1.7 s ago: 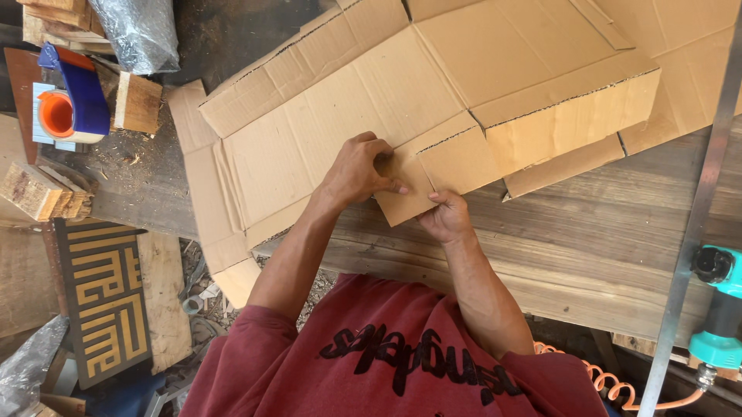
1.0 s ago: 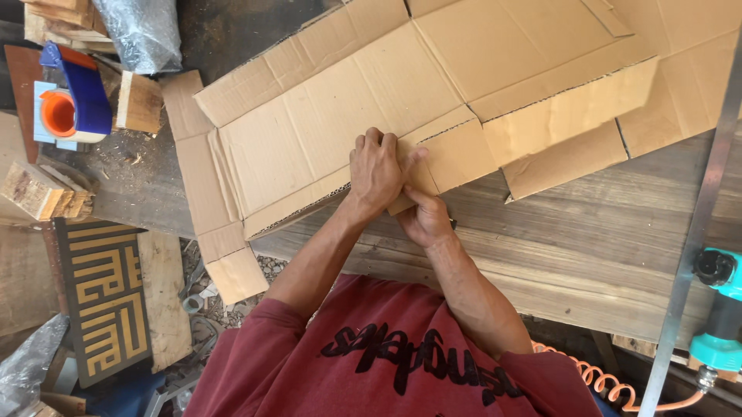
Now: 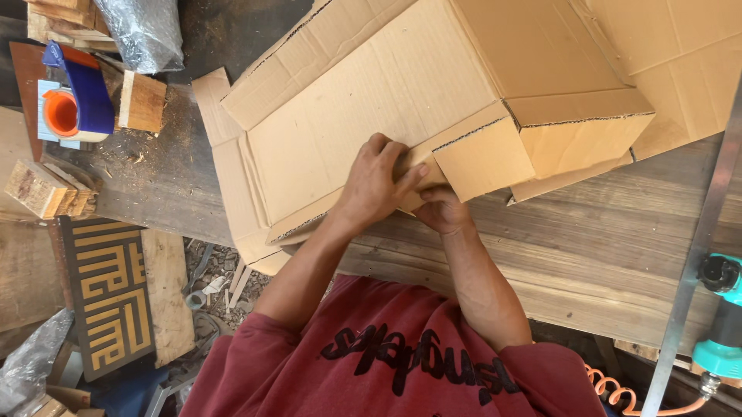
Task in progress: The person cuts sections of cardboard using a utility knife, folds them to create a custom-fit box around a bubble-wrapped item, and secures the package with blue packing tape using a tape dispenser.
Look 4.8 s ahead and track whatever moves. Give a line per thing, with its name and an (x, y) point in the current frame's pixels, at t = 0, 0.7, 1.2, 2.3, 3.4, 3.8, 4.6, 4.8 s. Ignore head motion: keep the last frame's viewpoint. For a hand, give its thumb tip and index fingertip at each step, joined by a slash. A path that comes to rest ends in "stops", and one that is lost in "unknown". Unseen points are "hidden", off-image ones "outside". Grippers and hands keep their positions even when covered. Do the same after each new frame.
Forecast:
folded cardboard box with flaps: (412, 98) (410, 109) (410, 115) (416, 108) (494, 110) (487, 108) stops
yellow utility knife: hidden hidden (422, 219) (491, 166) (459, 154) (426, 145) stops
left hand: (426, 172)/(407, 154) (417, 201)/(399, 165) (411, 180)/(388, 150) (423, 232)/(419, 162) (440, 202)/(429, 156) stops
right hand: (426, 192)/(409, 165) (413, 189)/(406, 180) (414, 221)/(432, 211) (472, 183)/(493, 176) (474, 170)/(465, 158) (444, 159)/(434, 145) stops

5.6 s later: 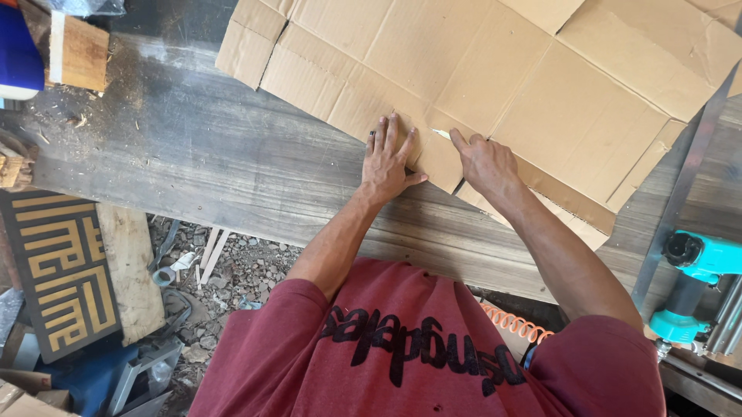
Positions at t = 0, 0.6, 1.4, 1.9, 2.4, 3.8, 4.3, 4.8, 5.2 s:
folded cardboard box with flaps: (475, 81) (480, 85) (489, 89) (497, 77) (511, 73) (498, 78) (495, 75) (485, 74) (484, 75)
yellow utility knife: (445, 136) (436, 189) (428, 226) stops
left hand: (425, 182)/(415, 131) (410, 172)/(409, 124) (411, 157)/(429, 108) (420, 154)/(434, 102) (467, 136)/(448, 106) (482, 160)/(469, 138) (495, 156)/(471, 147) (486, 141)/(464, 139) (472, 143)/(448, 135)
right hand: (469, 151)/(454, 135) (442, 201)/(448, 194) (418, 166)/(416, 166) (425, 150)/(430, 142) (523, 183)/(479, 123) (471, 169)/(462, 137) (473, 154)/(463, 140) (463, 143)/(454, 135) (484, 132)/(475, 130)

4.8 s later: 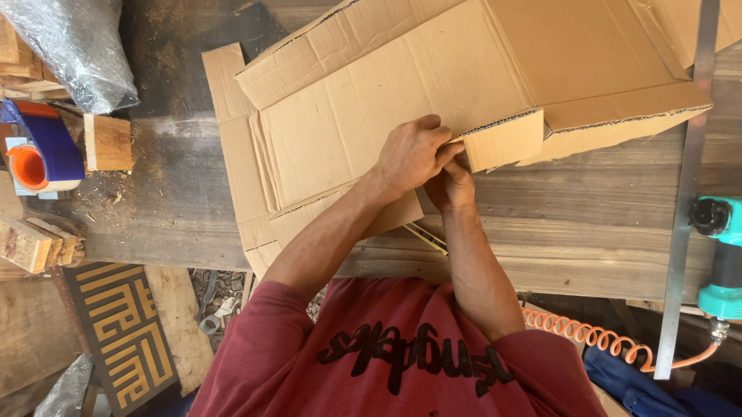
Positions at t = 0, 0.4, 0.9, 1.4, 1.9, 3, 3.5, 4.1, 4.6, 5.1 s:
folded cardboard box with flaps: (446, 87) (442, 89) (441, 79) (402, 91) (385, 81) (453, 78) (450, 95) (405, 67) (395, 64) (333, 24)
left hand: (459, 147)/(438, 150) (447, 151)/(425, 149) (405, 164)/(383, 148) (397, 158)/(361, 142) (427, 129)/(354, 90) (398, 123)/(352, 101) (411, 151)/(362, 123) (366, 137)/(324, 124) (375, 137)/(368, 140) (360, 98)/(286, 86)
right hand: (444, 152)/(434, 147) (453, 140)/(446, 140) (507, 164)/(480, 141) (491, 159)/(463, 136) (506, 190)/(483, 164) (467, 226)/(463, 195) (407, 219)/(410, 190) (397, 219)/(402, 189) (448, 189)/(463, 159) (483, 143)/(488, 116)

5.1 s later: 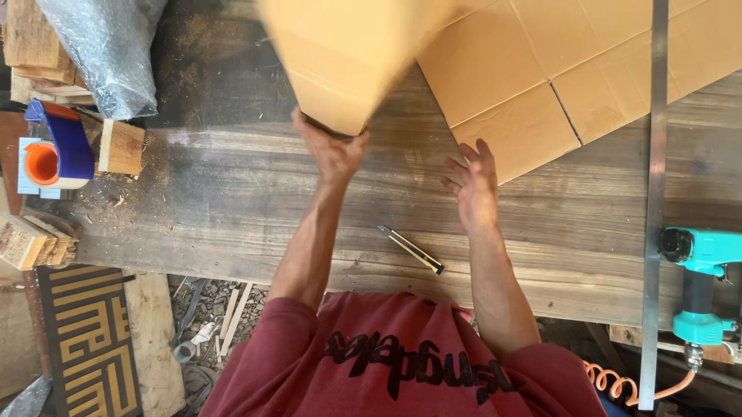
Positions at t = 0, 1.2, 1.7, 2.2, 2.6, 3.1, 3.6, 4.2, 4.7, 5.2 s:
folded cardboard box with flaps: (348, 52) (388, 93) (418, 84) (419, 79) (428, 83) (426, 79) (419, 85) stops
yellow utility knife: (412, 249) (412, 249) (412, 249) (412, 249) (412, 249) (412, 249) (434, 241) (573, 224) stops
left hand: (367, 116)/(302, 100) (360, 154)/(310, 141) (364, 158)/(337, 142) (375, 192)/(346, 174) (381, 209)/(352, 185) (377, 215)/(356, 192) (388, 223)/(349, 215) (469, 252)/(450, 223) (404, 224)/(377, 207) (209, 151)/(166, 145)
right hand: (476, 158)/(479, 140) (421, 213)/(428, 218) (370, 231)/(377, 199) (444, 207)/(458, 189) (435, 223)/(451, 196) (431, 227)/(444, 201) (432, 252)/(433, 233) (558, 241)/(571, 240) (503, 214)/(512, 202) (336, 173)/(336, 155)

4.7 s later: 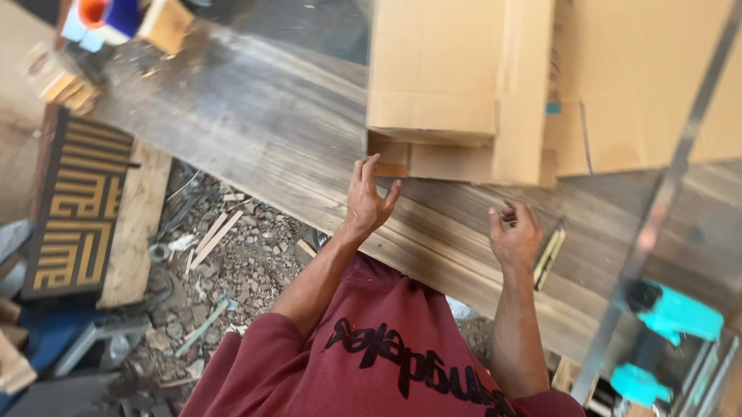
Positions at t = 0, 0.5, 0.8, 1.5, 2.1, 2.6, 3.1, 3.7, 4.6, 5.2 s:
folded cardboard box with flaps: (458, 75) (458, 75) (458, 75) (458, 75) (458, 75) (458, 75) (458, 75) (460, 52) (392, 42) (400, 52)
bubble-wrapped item: outside outside outside outside outside outside (466, 11) (691, 142) (539, 118) (488, 134)
left hand: (398, 182)/(380, 156) (249, 51)/(213, 31) outside outside outside (246, 89)/(249, 81) (408, 210)/(403, 185) (569, 101)/(519, 66) (398, 106)/(404, 85) (425, 134)/(439, 103)
right hand: (494, 210)/(505, 201) (354, 111)/(360, 94) (306, 84)/(314, 69) (315, 66)/(326, 49) outside outside/(322, 1) (509, 40)/(518, 61) (682, 173)/(733, 192) (568, 135)/(596, 120) (484, 81)/(489, 76)

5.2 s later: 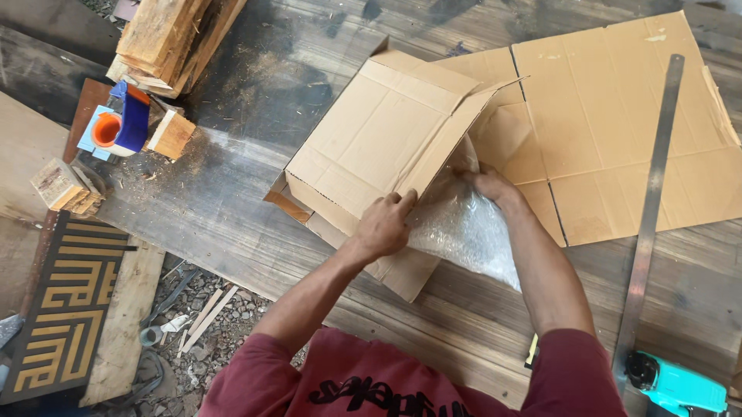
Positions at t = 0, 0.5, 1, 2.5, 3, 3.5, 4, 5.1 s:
folded cardboard box with flaps: (377, 151) (389, 154) (381, 154) (397, 159) (393, 158) (402, 161) stops
bubble-wrapped item: (464, 220) (473, 221) (497, 216) stops
left hand: (404, 226)/(415, 198) (428, 239)/(430, 215) (351, 215)/(341, 186) (285, 215)/(278, 208) (329, 220)/(319, 214) (292, 207)/(278, 206) (292, 208)/(295, 211) (309, 180)/(280, 175)
right hand: (453, 176)/(459, 168) (461, 168)/(467, 155) (402, 239)/(425, 186) (354, 256)/(343, 208) (350, 262)/(340, 212) (340, 222)/(333, 187) (345, 217)/(335, 191) (311, 204)/(318, 175)

